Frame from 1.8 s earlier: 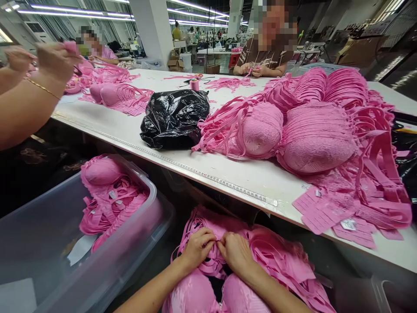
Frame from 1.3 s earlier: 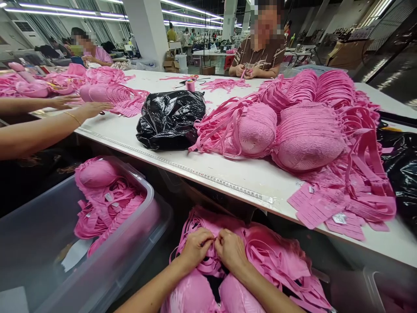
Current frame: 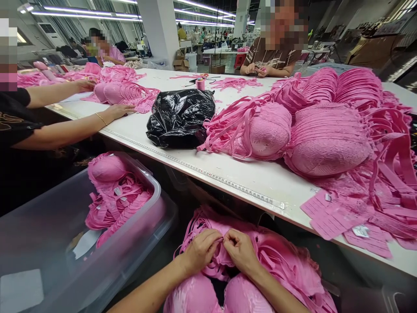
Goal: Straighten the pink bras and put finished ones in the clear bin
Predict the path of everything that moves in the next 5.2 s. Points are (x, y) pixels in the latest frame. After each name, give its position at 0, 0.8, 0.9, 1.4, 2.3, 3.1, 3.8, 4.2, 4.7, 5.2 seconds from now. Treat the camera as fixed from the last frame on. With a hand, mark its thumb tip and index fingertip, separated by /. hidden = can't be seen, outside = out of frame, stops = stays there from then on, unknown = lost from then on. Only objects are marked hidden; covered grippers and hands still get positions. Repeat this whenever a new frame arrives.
pink lace bra: (223, 239) (221, 242) (221, 241) (220, 239) (224, 236) (224, 235) (232, 244) (234, 242) (240, 244) (242, 251)
left hand: (215, 244)/(223, 239) (215, 246)/(221, 250) (216, 246)/(219, 247) (222, 247)/(220, 243) (225, 240)/(220, 235) (221, 239)/(225, 237) (225, 234)/(223, 227) (229, 237)/(227, 233) (234, 245)/(234, 223) (246, 258)/(249, 234)
right hand: (227, 241)/(229, 248) (227, 241)/(224, 243) (226, 241)/(223, 244) (224, 240)/(221, 244) (227, 242)/(227, 244) (225, 243)/(223, 248) (249, 234)/(237, 231) (253, 241)/(241, 243) (255, 229)/(248, 222) (249, 229)/(254, 245)

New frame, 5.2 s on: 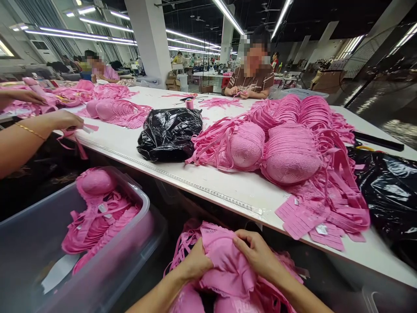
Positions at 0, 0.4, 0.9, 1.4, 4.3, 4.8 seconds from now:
pink lace bra: (226, 258) (226, 270) (224, 274) (223, 275) (218, 257) (223, 264)
left hand: (230, 264)/(233, 241) (220, 274)/(224, 247) (210, 276)/(223, 244) unknown
right hand: (232, 236)/(237, 252) (230, 241)/(236, 255) (226, 249)/(236, 259) (233, 256)/(229, 260) (229, 272)/(224, 281) (235, 251)/(237, 254)

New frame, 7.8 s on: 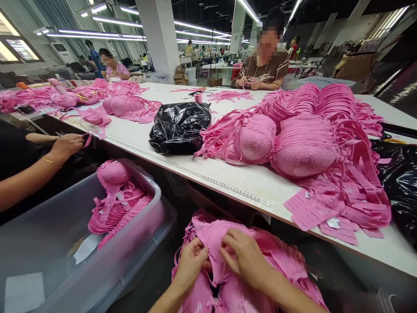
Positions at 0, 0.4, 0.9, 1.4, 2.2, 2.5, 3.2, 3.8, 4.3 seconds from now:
pink lace bra: (220, 243) (223, 241) (225, 240) (229, 242) (225, 250) (223, 245) (221, 241) (222, 250) (219, 249)
left hand: (214, 247)/(209, 251) (214, 253)/(212, 252) (217, 254)/(214, 252) (218, 257)/(212, 257) (209, 251)/(201, 254) (209, 245)/(204, 245) (209, 235)/(206, 232) (215, 243)/(210, 233) (213, 242)/(210, 240)
right hand: (224, 246)/(224, 249) (220, 256)/(220, 262) (219, 258)/(218, 265) (218, 265)/(218, 274) (241, 232)/(235, 233) (241, 230)/(232, 225) (236, 225)/(229, 218) (238, 242)/(227, 230) (236, 237)/(231, 237)

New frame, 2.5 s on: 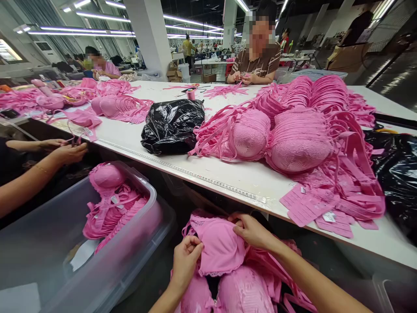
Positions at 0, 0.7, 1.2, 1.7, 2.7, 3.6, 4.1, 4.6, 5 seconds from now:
left hand: (205, 246)/(200, 247) (205, 237)/(202, 233) (211, 244)/(207, 234) (209, 244)/(207, 242) unknown
right hand: (238, 229)/(229, 225) (232, 225)/(226, 217) (234, 242)/(224, 230) (232, 237)/(227, 237) (234, 249)/(235, 259) (232, 241)/(230, 246) (237, 246)/(240, 254) (230, 246)/(227, 248) (229, 247)/(232, 232)

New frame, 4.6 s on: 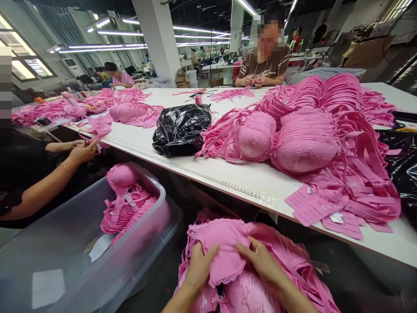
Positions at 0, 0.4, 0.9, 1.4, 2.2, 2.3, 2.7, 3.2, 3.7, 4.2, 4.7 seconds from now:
pink lace bra: (226, 248) (226, 249) (226, 248) (231, 244) (234, 246) (235, 250) (239, 253) (242, 264) (246, 264) (246, 264) (250, 262)
left hand: (220, 243)/(220, 236) (208, 256)/(209, 259) (207, 250)/(209, 251) (214, 243)/(214, 252) (229, 264)/(223, 275) (225, 264)/(219, 272) (241, 224)/(240, 230) (242, 238)/(234, 242) (238, 247)/(239, 249) (240, 247)/(243, 248) (251, 266)/(257, 272)
right hand: (235, 242)/(233, 244) (235, 243)/(238, 230) (238, 250)/(237, 235) (242, 250)/(239, 236) (245, 239)/(241, 232) (245, 240)/(240, 237) (248, 241)/(239, 234) (246, 241)/(245, 245) (246, 243)/(241, 243) (247, 241)/(247, 250) (246, 249)/(253, 259)

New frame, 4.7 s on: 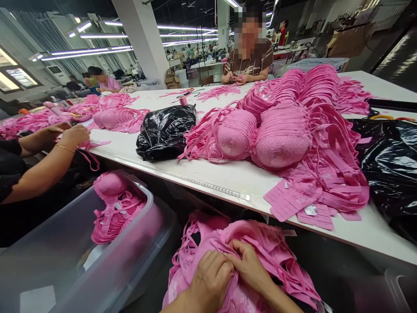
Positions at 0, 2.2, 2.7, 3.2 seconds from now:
pink lace bra: (228, 263) (209, 256) (212, 252) (214, 254)
left hand: (228, 268)/(234, 273) (197, 243)/(201, 238) (203, 243)/(202, 236) (207, 239)/(207, 228)
right hand: (224, 251)/(232, 260) (221, 242)/(222, 238) (220, 241)/(222, 233) (220, 237)/(219, 238)

